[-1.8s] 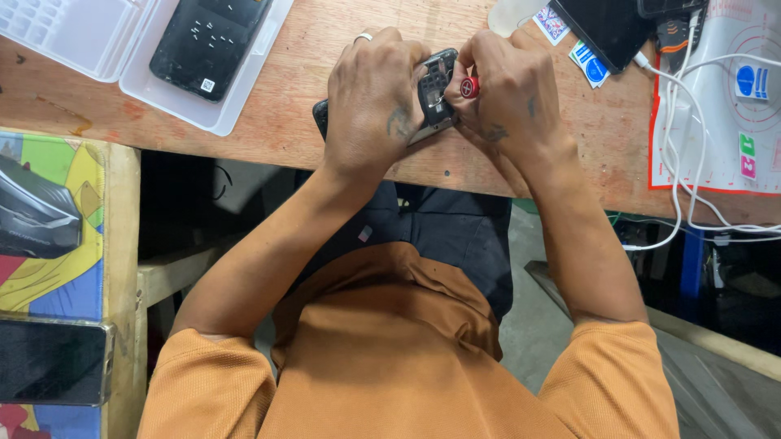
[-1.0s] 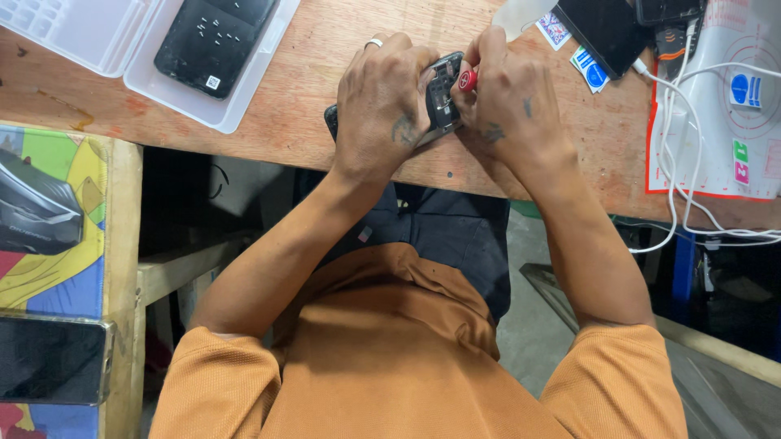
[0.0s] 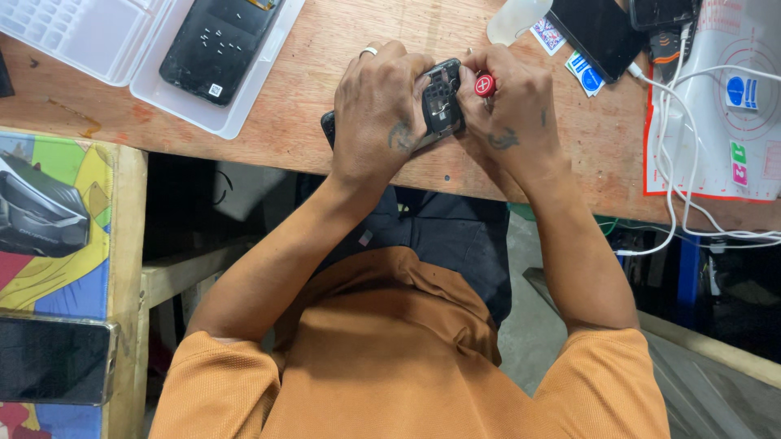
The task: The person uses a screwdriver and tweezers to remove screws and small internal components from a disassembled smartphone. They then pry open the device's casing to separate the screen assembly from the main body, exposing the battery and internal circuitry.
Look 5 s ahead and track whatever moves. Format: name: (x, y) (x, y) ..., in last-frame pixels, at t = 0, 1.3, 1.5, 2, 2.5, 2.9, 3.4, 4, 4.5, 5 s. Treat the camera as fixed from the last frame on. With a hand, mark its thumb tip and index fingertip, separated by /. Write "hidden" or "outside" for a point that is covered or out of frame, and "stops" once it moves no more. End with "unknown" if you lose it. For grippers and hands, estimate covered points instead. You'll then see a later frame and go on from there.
opened black smartphone: (395, 112) (399, 111) (399, 109) (399, 112) (401, 113) (402, 114) (395, 123) (395, 128) (398, 132) (400, 134)
red-capped precision screwdriver: (487, 95) (499, 95) (494, 93) (474, 97) (492, 94) (507, 98) (594, 100) (554, 85) (535, 100) (541, 103)
metal tweezers: (488, 103) (488, 103) (488, 103) (488, 103) (488, 103) (488, 103) (488, 103) (546, 55) (547, 55) (558, 59)
left hand: (430, 75)/(431, 70) (434, 75)/(438, 66) (434, 77)/(439, 71) (433, 79)/(437, 71) (429, 81)/(437, 73) (432, 83)/(439, 75) (453, 171)/(425, 79) (438, 162)/(436, 84) (442, 170)/(442, 89) (445, 174)/(446, 90)
right hand: (463, 70)/(469, 70) (469, 70)/(469, 72) (468, 68)/(473, 71) (457, 72)/(470, 74) (473, 68)/(486, 70) (478, 73)/(479, 69) (564, 66)/(562, 86) (525, 70)/(547, 52) (506, 73)/(529, 65) (516, 73)/(540, 70)

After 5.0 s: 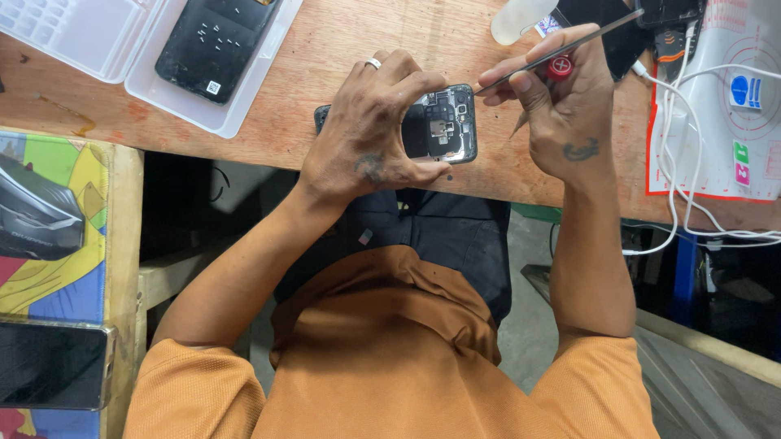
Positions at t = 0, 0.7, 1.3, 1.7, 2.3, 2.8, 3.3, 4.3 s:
red-capped precision screwdriver: (541, 98) (530, 88) (543, 90) (540, 86) (468, 87) (469, 85) (472, 83) (456, 73)
metal tweezers: (559, 51) (524, 45) (507, 34) (478, 84) stops
left hand: (441, 170)/(442, 83) (442, 167)/(446, 83) (437, 176)/(431, 91) (442, 171)/(413, 73) (443, 168)/(406, 101) (448, 168)/(402, 88) (449, 171)/(401, 82) (449, 167)/(404, 92)
right hand: (515, 66)/(539, 63) (505, 54)/(522, 50) (517, 68)/(515, 62) (518, 72)/(524, 56) (458, 78)/(480, 61) (454, 73)/(478, 63) (453, 77)/(476, 45) (446, 84)/(463, 25)

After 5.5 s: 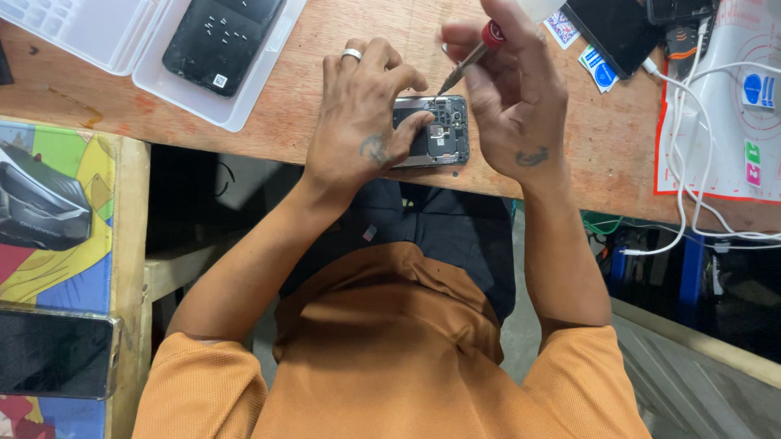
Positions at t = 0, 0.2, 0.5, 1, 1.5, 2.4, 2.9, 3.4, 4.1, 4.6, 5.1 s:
red-capped precision screwdriver: (470, 60) (470, 72) (487, 61) (501, 67) (512, 80) (496, 81) (494, 78) (536, 73) (518, 73) (494, 70) (484, 68)
left hand: (430, 120)/(419, 92) (431, 113)/(429, 93) (423, 95)/(431, 94) (444, 100)/(435, 95) (419, 106)/(433, 92) (424, 80)/(426, 82) (427, 96)/(428, 90) (390, 40)/(378, 36) (434, 113)/(415, 59) (479, 173)/(438, 85) (473, 170)/(435, 90)
right hand: (457, 74)/(489, 8) (448, 81)/(479, 13) (485, 56)/outside (499, 63)/(543, 6) (509, 76)/(551, 35) (492, 82)/(534, 44) (498, 74)/(537, 39) (542, 69)/(606, 31) (516, 71)/(567, 27) (487, 70)/(524, 28) (458, 71)/(500, 27)

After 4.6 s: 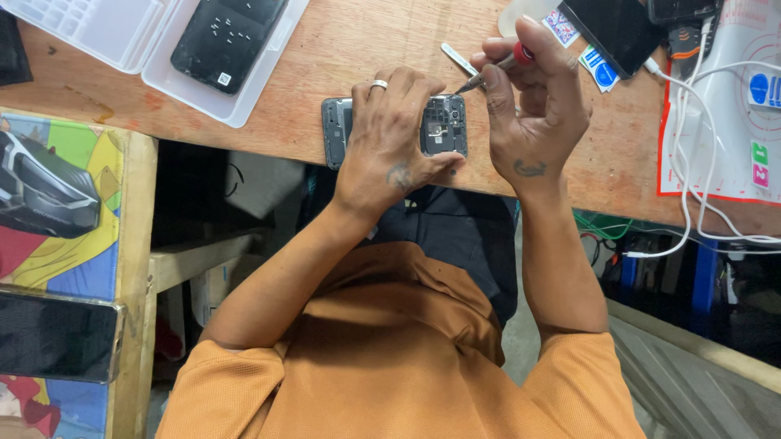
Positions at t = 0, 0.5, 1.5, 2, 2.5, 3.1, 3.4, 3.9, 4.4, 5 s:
red-capped precision screwdriver: (493, 69) (483, 67) (485, 68) (491, 62) (503, 63) (519, 61) (519, 61) (514, 64) (511, 65) (512, 97)
left hand: (478, 171)/(439, 85) (473, 169)/(436, 89) (469, 157)/(434, 95) (463, 151)/(433, 92) (454, 128)/(436, 91) (309, 23)/(309, 34) (235, 2)/(201, 1) (463, 155)/(447, 88) (467, 164)/(445, 92) (450, 180)/(412, 86)
right hand: (486, 69)/(522, 28) (457, 70)/(499, 26) (468, 85)/(501, 26) (482, 59)/(518, 16) (511, 53)/(556, 4) (535, 50)/(590, 3) (529, 54)/(582, 8) (522, 55)/(567, 6) (512, 57)/(548, 12) (495, 85)/(496, 85)

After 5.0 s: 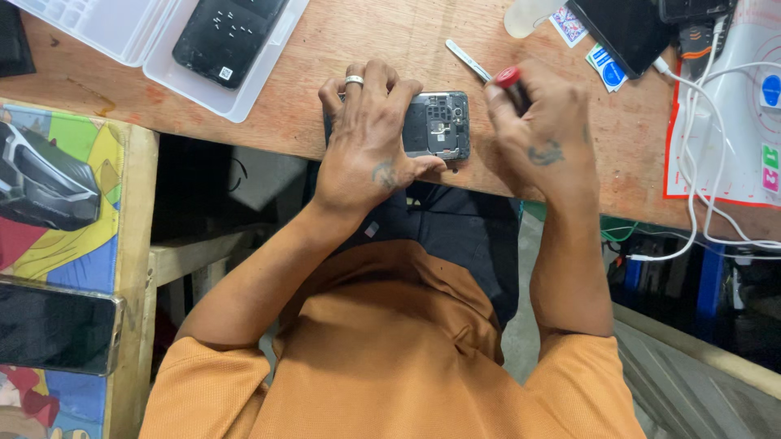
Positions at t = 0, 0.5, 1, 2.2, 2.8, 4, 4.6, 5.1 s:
opened black smartphone: (397, 127) (393, 130) (391, 132) (391, 115) (407, 139) (397, 87) (394, 82) (405, 92)
red-capped precision screwdriver: (517, 96) (488, 99) (464, 97) (535, 156) stops
metal tweezers: (487, 78) (487, 78) (487, 78) (493, 80) (523, 37) (495, 80) (563, 47) (534, 45)
left hand: (453, 180)/(417, 84) (460, 165)/(414, 90) (455, 166)/(409, 94) (424, 100)/(427, 82) (430, 154)/(442, 94) (428, 113)/(419, 20) (436, 112)/(421, 14) (432, 106)/(435, 51)
right hand: (501, 84)/(501, 84) (470, 92)/(483, 99) (458, 94)/(471, 101) (507, 88)/(503, 74) (531, 71)/(538, 71) (518, 83)/(518, 73) (539, 66)/(529, 52) (525, 69)/(519, 62)

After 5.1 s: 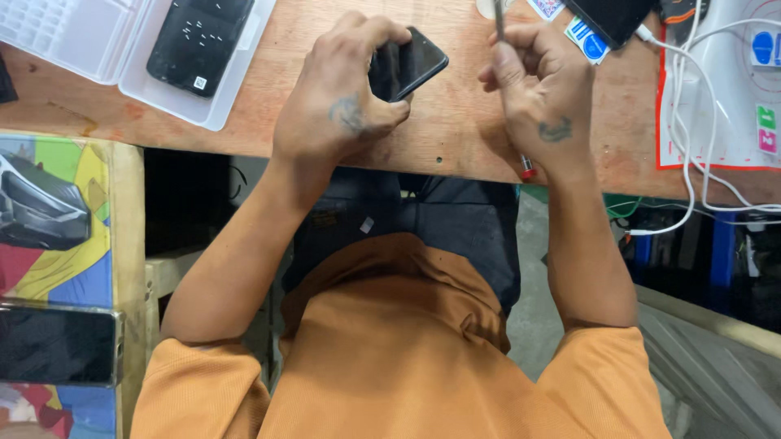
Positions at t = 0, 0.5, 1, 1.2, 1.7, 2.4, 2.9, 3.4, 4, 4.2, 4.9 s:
opened black smartphone: (372, 83) (360, 78) (367, 81) (379, 85) (380, 84) (373, 103) (370, 121) (369, 122) (364, 116) (363, 115) (374, 118)
metal tweezers: (499, 24) (505, 35) (468, 36) (462, 47) (479, 34) (585, 37) (535, 62) (532, 64) (526, 59) (527, 50) (522, 61)
left hand: (400, 96)/(397, 38) (390, 74)/(390, 50) (391, 74)/(390, 68) (398, 72)/(393, 72) (398, 70)/(393, 79) (403, 82)/(393, 55) (411, 98)/(421, 70) (408, 98)/(420, 72) (408, 98)/(422, 73) (414, 97)/(419, 70) (413, 86)/(427, 71)
right hand: (492, 50)/(485, 43) (472, 63)/(469, 54) (433, 44)/(432, 41) (438, 40)/(441, 40) (437, 40)/(433, 38) (529, 52)/(504, 40) (491, 72)/(511, 56) (487, 75)/(507, 69) (476, 73)/(494, 66) (481, 64)/(498, 56) (493, 64)/(503, 56)

